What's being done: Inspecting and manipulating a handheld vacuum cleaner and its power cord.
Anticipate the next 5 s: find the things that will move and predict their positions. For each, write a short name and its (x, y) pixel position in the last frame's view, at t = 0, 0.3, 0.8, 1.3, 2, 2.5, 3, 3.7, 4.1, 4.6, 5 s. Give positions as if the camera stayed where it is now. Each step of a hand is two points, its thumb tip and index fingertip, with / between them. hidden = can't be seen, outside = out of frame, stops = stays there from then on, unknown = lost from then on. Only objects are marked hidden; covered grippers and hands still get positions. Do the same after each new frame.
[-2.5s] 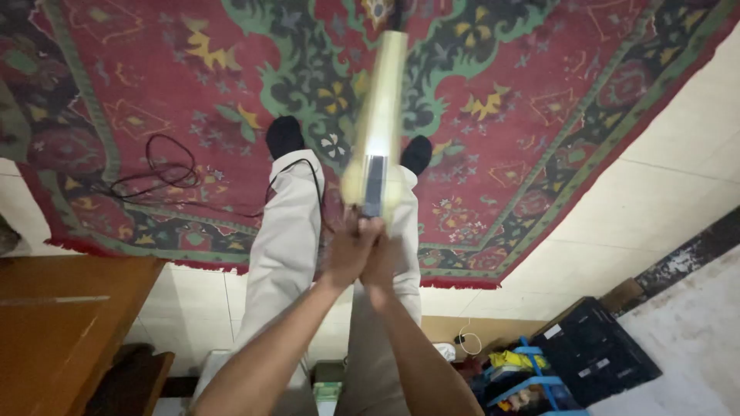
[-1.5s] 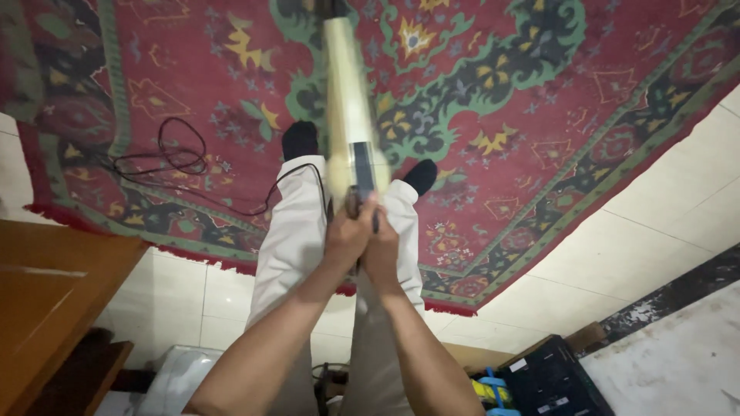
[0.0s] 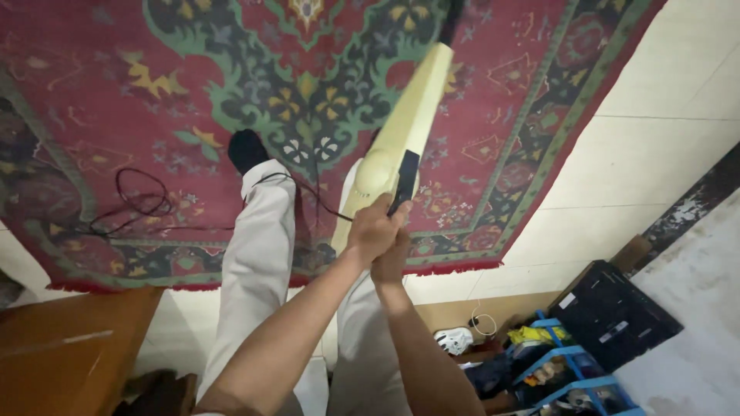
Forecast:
cream handheld vacuum cleaner: (395, 153) (353, 155) (445, 135) (471, 171) (457, 105) (412, 114) (224, 118) (250, 103) (45, 72) (360, 85) (476, 121)
black power cord: (160, 210) (186, 210) (202, 217) (204, 226) (214, 219) (175, 211) (107, 205) (46, 189) (45, 185) (71, 200) (152, 241)
left hand: (407, 202)/(393, 206) (377, 216)/(367, 220) (444, 194)/(425, 194) (477, 225)/(450, 224) (457, 169)/(437, 169) (428, 175)/(411, 171) (253, 177)/(264, 193) (268, 170)/(281, 173) (88, 117)/(132, 134) (388, 149)/(375, 148) (484, 167)/(461, 168)
right hand: (378, 227)/(375, 220) (368, 230)/(368, 219) (420, 206)/(432, 195) (458, 232)/(448, 224) (428, 180)/(427, 171) (413, 195)/(404, 187) (255, 196)/(267, 179) (257, 193)/(267, 183) (91, 144)/(118, 137) (371, 172)/(364, 176) (462, 177)/(448, 172)

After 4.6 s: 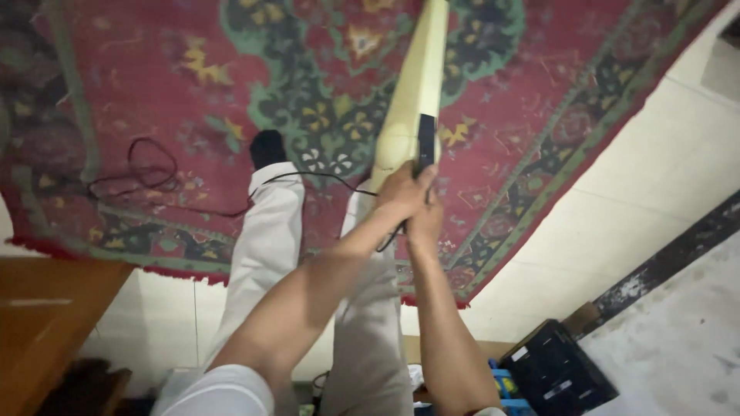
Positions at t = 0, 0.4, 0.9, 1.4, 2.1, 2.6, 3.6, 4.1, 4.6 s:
cream handheld vacuum cleaner: (414, 113) (502, 151) (414, 192) (518, 213) (388, 151) (421, 104) (407, 105) (219, 62) (374, 83)
black power cord: (166, 185) (233, 225) (261, 227) (258, 229) (222, 220) (186, 211) (163, 209) (155, 204) (141, 214)
left hand: (434, 165)/(417, 166) (508, 188)/(486, 190) (428, 239)/(412, 240) (479, 266)/(463, 261) (408, 216)/(389, 214) (419, 163)/(406, 160) (405, 149)/(389, 143) (248, 92)/(242, 101) (387, 142)/(370, 135)
right hand: (418, 183)/(408, 189) (490, 195)/(475, 192) (425, 257)/(425, 251) (512, 243)/(492, 258) (403, 220)/(393, 220) (404, 166)/(401, 169) (400, 149)/(378, 145) (238, 107)/(242, 103) (381, 143)/(367, 146)

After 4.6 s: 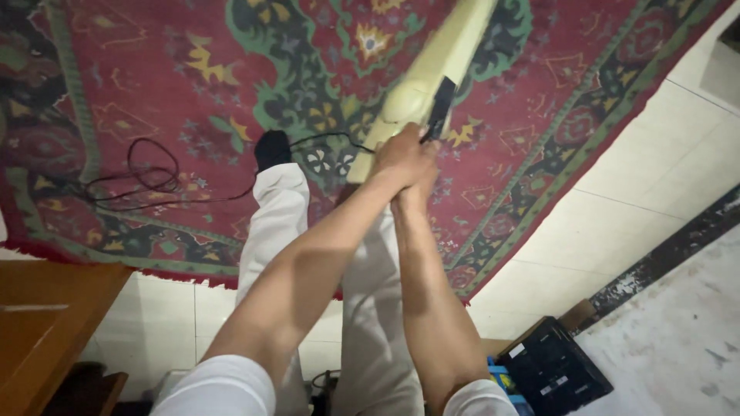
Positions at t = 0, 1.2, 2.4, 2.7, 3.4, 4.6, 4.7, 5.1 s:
cream handheld vacuum cleaner: (428, 81) (327, 134) (376, 159) (469, 188) (456, 187) (261, 174) (261, 132) (246, 140)
black power cord: (169, 187) (166, 160) (233, 168) (241, 157) (274, 171) (167, 158) (167, 155) (153, 136)
left hand: (434, 143)/(415, 133) (344, 201)/(332, 203) (395, 216)/(383, 210) (481, 244)/(464, 238) (474, 242)/(459, 236) (290, 228)/(282, 225) (292, 185)/(283, 181) (283, 187)/(281, 186)
right hand: (425, 144)/(408, 144) (338, 203)/(332, 215) (391, 223)/(389, 221) (478, 245)/(460, 246) (463, 244)/(446, 252) (284, 234)/(286, 233) (282, 195)/(283, 194) (271, 197)/(282, 193)

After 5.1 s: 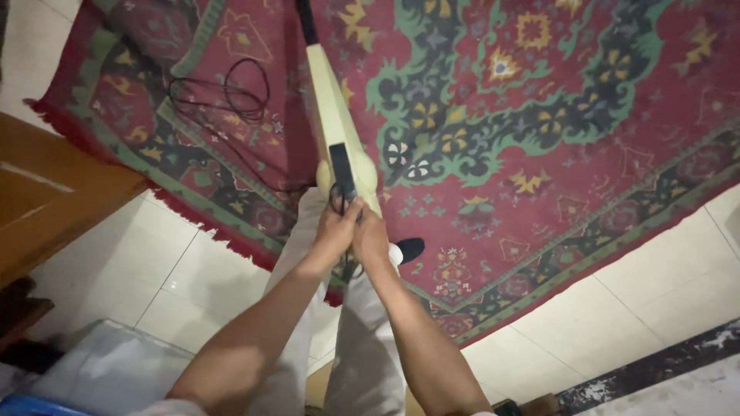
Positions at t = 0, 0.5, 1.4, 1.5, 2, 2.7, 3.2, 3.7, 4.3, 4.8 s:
cream handheld vacuum cleaner: (339, 143) (311, 82) (425, 41) (377, 12) (423, 5) (384, 6) (488, 88) (494, 134) (469, 188) (511, 248)
black power cord: (252, 113) (248, 102) (249, 106) (246, 99) (218, 117) (224, 114) (254, 112) (268, 141) (321, 175) (333, 186)
left hand: (359, 200)/(351, 196) (343, 134)/(340, 141) (416, 99)/(399, 92) (392, 54)/(377, 58) (423, 61)/(404, 59) (397, 75)/(383, 70) (470, 142)/(454, 129) (489, 190)/(474, 167) (465, 245)/(446, 229) (494, 295)/(481, 280)
right hand: (348, 207)/(353, 205) (331, 143)/(339, 145) (406, 103)/(399, 99) (378, 66)/(382, 56) (399, 61)/(396, 70) (376, 81)/(381, 87) (451, 135)/(440, 141) (472, 190)/(464, 185) (452, 247)/(442, 244) (467, 290)/(462, 293)

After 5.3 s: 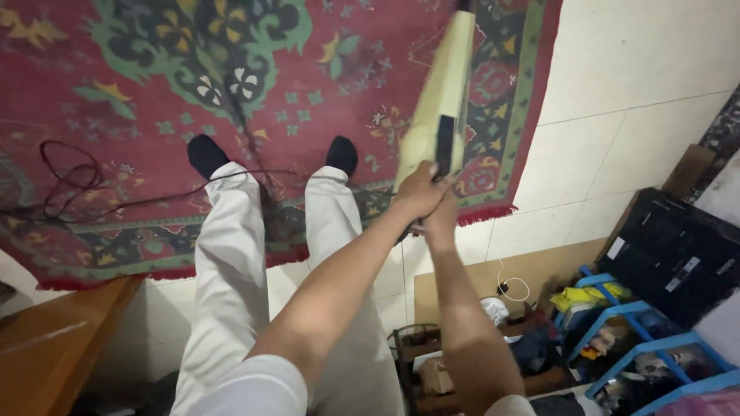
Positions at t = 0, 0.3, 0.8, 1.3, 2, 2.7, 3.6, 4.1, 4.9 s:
cream handheld vacuum cleaner: (437, 116) (369, 124) (484, 84) (371, 172) (406, 164) (419, 159) (317, 95) (216, 48) (202, 42)
black power cord: (90, 185) (96, 189) (147, 199) (118, 191) (84, 193) (66, 207) (68, 244) (116, 228) (16, 217)
left hand: (452, 177)/(432, 167) (398, 188)/(384, 182) (515, 129)/(485, 126) (398, 231)/(388, 233) (421, 222)/(407, 216) (438, 216)/(423, 210) (347, 140)/(335, 139) (274, 85)/(278, 83) (239, 84)/(246, 83)
right hand: (427, 180)/(425, 181) (387, 196)/(384, 202) (485, 128)/(484, 135) (390, 234)/(390, 237) (398, 231)/(403, 230) (418, 216)/(420, 216) (332, 147)/(332, 148) (262, 132)/(266, 135) (209, 107)/(222, 107)

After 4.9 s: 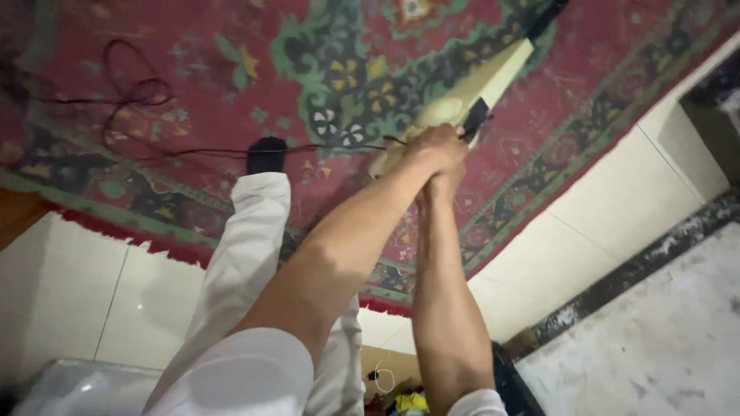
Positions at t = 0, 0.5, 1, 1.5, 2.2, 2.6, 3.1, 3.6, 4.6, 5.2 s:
cream handheld vacuum cleaner: (462, 106) (239, 43) outside (114, 38) (244, 81) (281, 148) (322, 156) (383, 191) (361, 177) (402, 203)
black power cord: (148, 104) (105, 101) (70, 85) (54, 76) (68, 86) (77, 87) (108, 84) (135, 92) (161, 104) (165, 106)
left hand: (462, 146)/(451, 144) (277, 102)/(264, 100) (211, 27)/(215, 33) (173, 66)/(175, 74) (300, 134)/(289, 129) (324, 198)/(314, 194) (339, 219)/(330, 217) (402, 250)/(388, 242) (374, 237)/(360, 230) (393, 257)/(378, 247)
right hand: (434, 146)/(429, 148) (266, 106)/(274, 119) (190, 28)/(211, 42) (177, 86)/(199, 91) (290, 142)/(303, 153) (318, 201)/(328, 209) (330, 225)/(336, 228) (399, 248)/(381, 264) (366, 240)/(351, 251) (366, 251)/(367, 252)

